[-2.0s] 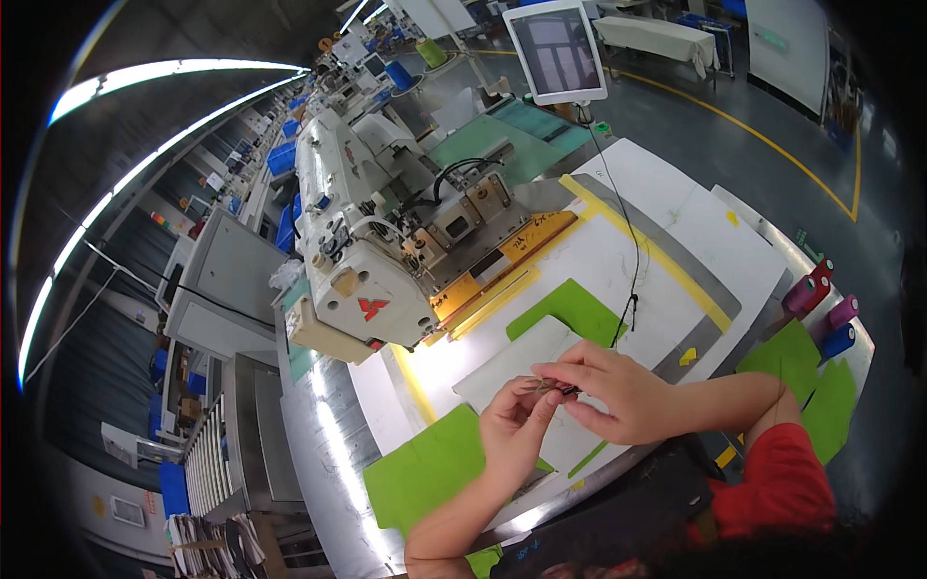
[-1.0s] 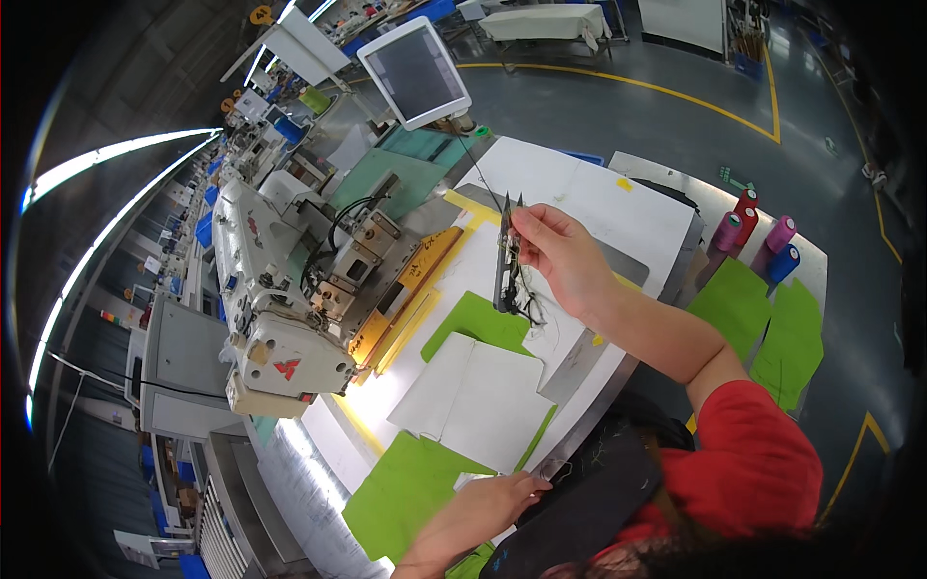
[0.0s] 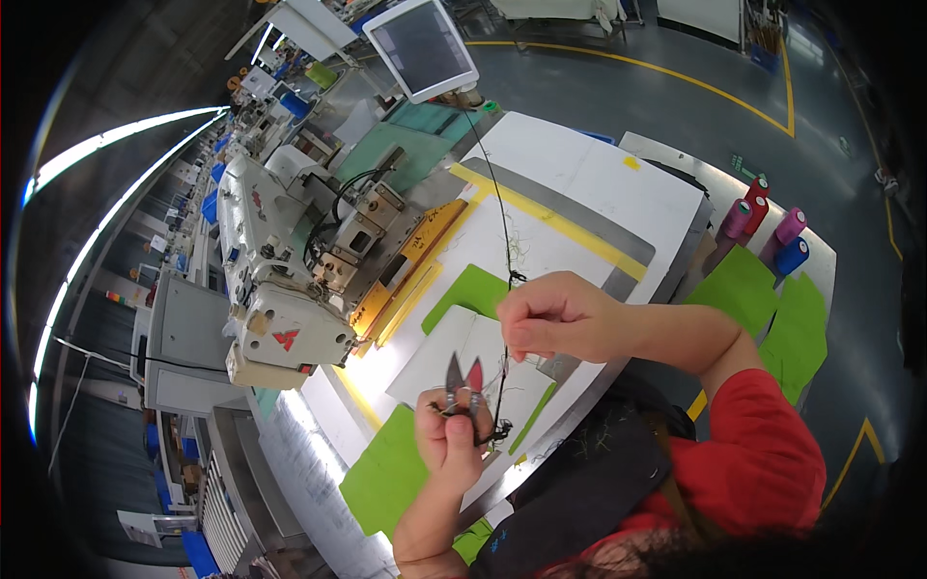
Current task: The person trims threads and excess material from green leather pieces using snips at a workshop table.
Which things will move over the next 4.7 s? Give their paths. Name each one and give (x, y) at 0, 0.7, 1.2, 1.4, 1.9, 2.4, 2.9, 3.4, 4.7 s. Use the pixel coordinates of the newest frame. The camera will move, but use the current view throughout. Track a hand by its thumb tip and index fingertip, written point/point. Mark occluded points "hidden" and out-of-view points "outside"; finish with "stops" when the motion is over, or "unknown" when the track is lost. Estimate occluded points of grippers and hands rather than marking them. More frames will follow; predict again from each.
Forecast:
metal thread snips on a black cord: (465, 404) (551, 356) (619, 299) (540, 373) (476, 366) (483, 381) (486, 391) (485, 395) (484, 379)
stitched green leather piece with white backing: (471, 373) (471, 373) (471, 373) (466, 379) (477, 387) (473, 361) (468, 363) (468, 363) (469, 355)
left hand: (444, 417)/(456, 400) (523, 391)/(538, 395) (442, 425)/(424, 430) (451, 410)/(424, 415) (456, 383)/(452, 387) (467, 397)/(480, 403) (475, 405)/(479, 399) (477, 406)/(478, 395) (465, 413)/(476, 413)
right hand: (519, 327)/(525, 347) (554, 324)/(518, 349) (602, 310)/(597, 301) (541, 383)/(539, 371) (465, 383)/(461, 364) (485, 397)/(481, 373) (495, 402)/(489, 380) (494, 407)/(489, 385) (490, 392)/(487, 370)

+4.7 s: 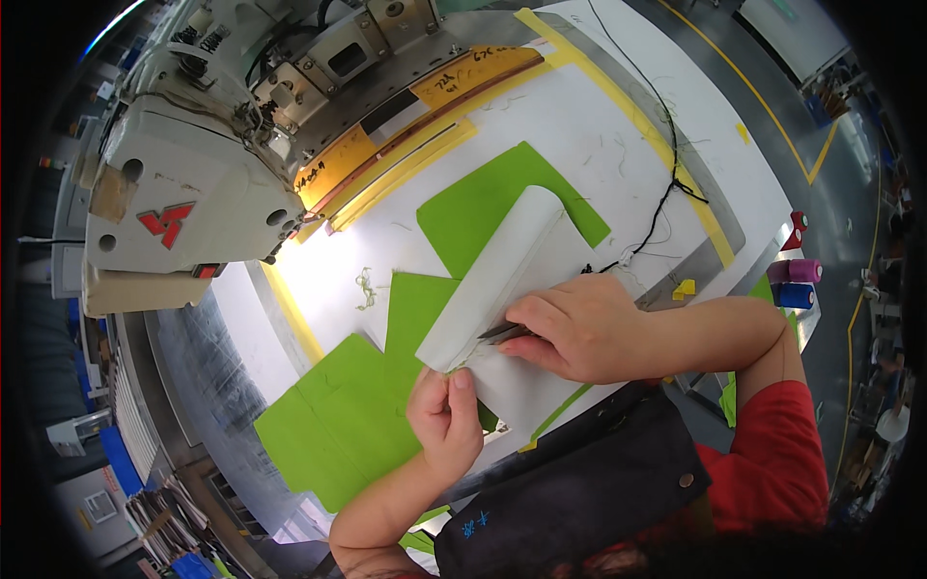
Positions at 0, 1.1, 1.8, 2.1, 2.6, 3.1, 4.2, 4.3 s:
metal thread snips on a black cord: (510, 331) (503, 327) (499, 333) (500, 337) (550, 337) (510, 314) (501, 319) (502, 319)
stitched green leather piece with white backing: (510, 297) (502, 301) (494, 306) (484, 315) (484, 321) (507, 326) (499, 329) (499, 329)
left hand: (462, 370)/(474, 370) (477, 352)/(462, 327) (477, 351)/(462, 330) (473, 355)/(462, 333) (482, 370)/(467, 333) (451, 356)/(447, 320) (456, 353)/(450, 331) (457, 354)/(450, 332)
right hand: (512, 352)/(520, 321) (507, 349)/(518, 318) (504, 353)/(513, 323) (497, 354)/(502, 340) (543, 319)/(530, 333) (512, 337)/(525, 304) (501, 338)/(518, 310) (500, 338)/(519, 310)

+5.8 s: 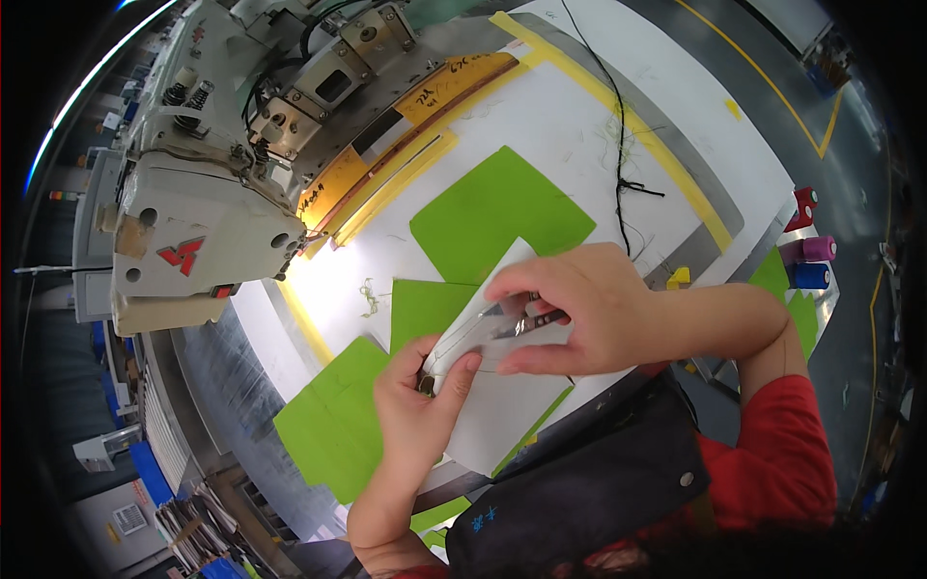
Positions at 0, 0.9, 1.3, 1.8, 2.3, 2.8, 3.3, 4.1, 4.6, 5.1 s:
metal thread snips on a black cord: (521, 321) (492, 337) (501, 319) (495, 322) (501, 343) (499, 314) (495, 327) (498, 325) (491, 327) (493, 331)
stitched green leather piece with white backing: (500, 369) (507, 371) (512, 362) (509, 363) (513, 397) (508, 374) (510, 380) (516, 388) stops
left hand: (480, 358)/(457, 339) (483, 360)/(484, 350) (476, 363)/(470, 324) (472, 365)/(469, 336) (483, 370)/(486, 369) (466, 368)/(471, 333) (472, 363)/(474, 340) (470, 366)/(476, 332) (471, 358)/(477, 347) (477, 361)/(483, 357)
right hand: (507, 342)/(500, 293) (502, 355)/(503, 318) (508, 341)/(510, 301) (508, 340)/(507, 305) (500, 375)/(500, 340) (506, 334)/(505, 297) (504, 342)/(502, 307) (506, 344)/(509, 307) (501, 346)/(503, 310) (500, 347)/(502, 312)

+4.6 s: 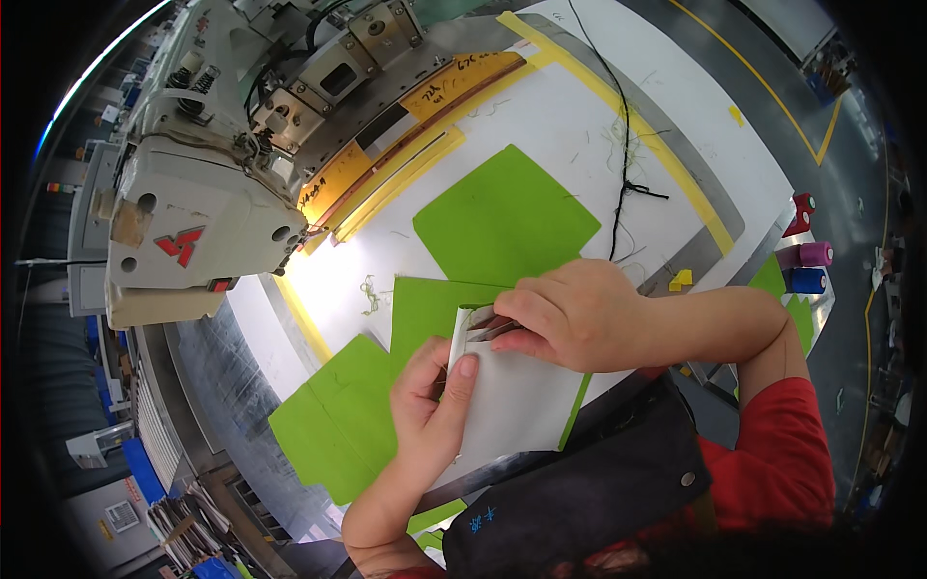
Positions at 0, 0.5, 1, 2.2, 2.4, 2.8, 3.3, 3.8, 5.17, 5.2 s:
metal thread snips on a black cord: (495, 327) (497, 331) (498, 326) (498, 329) (498, 329) (505, 326) (497, 322) (506, 310) (495, 327) (495, 327)
left hand: (475, 357)/(480, 347) (481, 361)/(486, 357) (471, 363)/(475, 326) (469, 363)/(475, 328) (473, 363)/(478, 332) (477, 359)/(482, 323) (471, 364)/(475, 328) (470, 363)/(472, 326) (476, 362)/(478, 337) (479, 362)/(481, 338)
right hand: (505, 345)/(509, 309) (504, 347)/(507, 312) (508, 343)/(511, 307) (512, 344)/(512, 310) (509, 345)/(509, 310) (510, 348)/(513, 306) (510, 339)/(513, 303) (506, 334)/(515, 291) (508, 344)/(511, 309) (508, 343)/(511, 308)

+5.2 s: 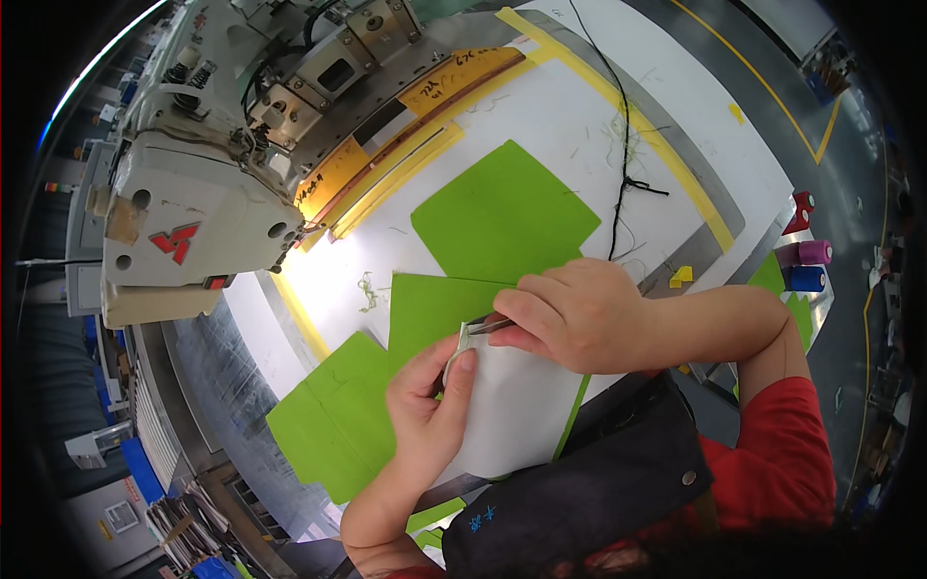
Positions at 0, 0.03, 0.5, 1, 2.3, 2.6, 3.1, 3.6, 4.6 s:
metal thread snips on a black cord: (494, 323) (495, 323) (494, 322) (494, 325) (554, 251) (570, 272) (499, 341) (498, 341) (505, 331)
stitched green leather piece with white backing: (516, 400) (518, 400) (514, 400) (513, 401) (516, 351) (512, 348) (514, 359) (514, 359) (511, 335)
left hand: (475, 358)/(477, 333) (478, 358)/(480, 334) (462, 352)/(467, 323) (463, 355)/(467, 327) (492, 365)/(476, 333) (484, 361)/(471, 336) (484, 371)/(476, 325) (484, 369)/(475, 326) (484, 359)/(454, 313)
right hand: (508, 340)/(511, 304) (507, 339)/(510, 304) (509, 339)/(510, 303) (508, 341)/(512, 305) (511, 284)/(527, 277) (526, 307)/(530, 263) (512, 355)/(508, 323) (510, 355)/(504, 324) (513, 346)/(511, 313)

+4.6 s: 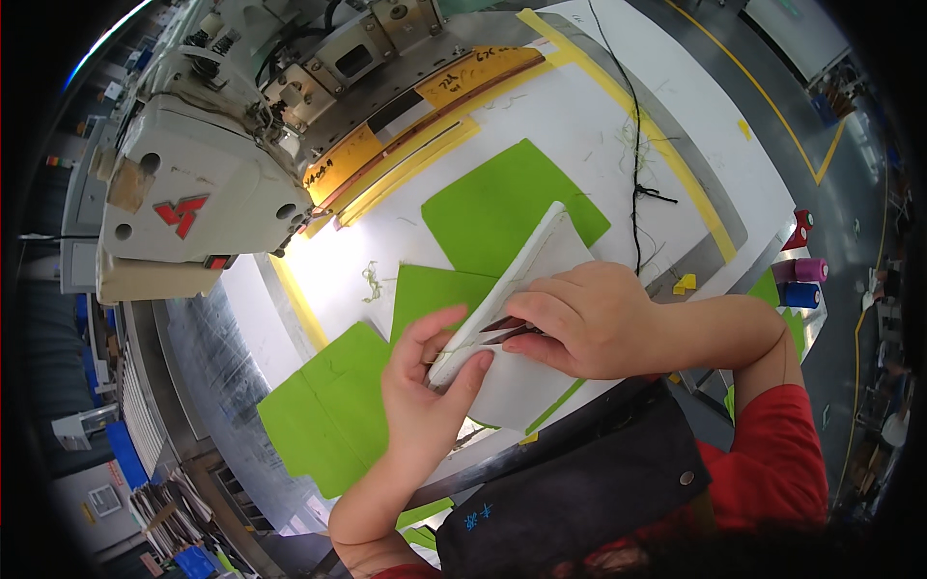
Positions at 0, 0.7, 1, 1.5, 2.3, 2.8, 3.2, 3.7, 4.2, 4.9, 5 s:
metal thread snips on a black cord: (511, 329) (505, 324) (605, 203) (557, 251) (700, 172) (615, 232) (578, 394) (569, 358) (524, 380) (525, 365) (530, 366)
stitched green leather piece with white backing: (516, 333) (517, 352) (514, 314) (549, 350) (483, 346) (501, 377) (510, 375) (508, 371) (512, 369) (504, 354) (502, 354)
left hand: (488, 356)/(460, 309) (487, 359)/(463, 313) (479, 355)/(452, 313) (485, 390)/(472, 322) (279, 396)/(283, 386) (396, 384)/(368, 355) (516, 379)/(502, 365) (505, 383)/(496, 374) (502, 391)/(488, 387) stops
right hand: (518, 344)/(520, 311) (503, 348)/(508, 312) (549, 224)/(554, 186) (546, 247)/(531, 227) (652, 151)/(662, 160) (593, 221)/(593, 210) (576, 348)/(534, 340) (561, 374)/(530, 338) (545, 387)/(544, 360) (524, 383)/(525, 361) (517, 382)/(520, 372)

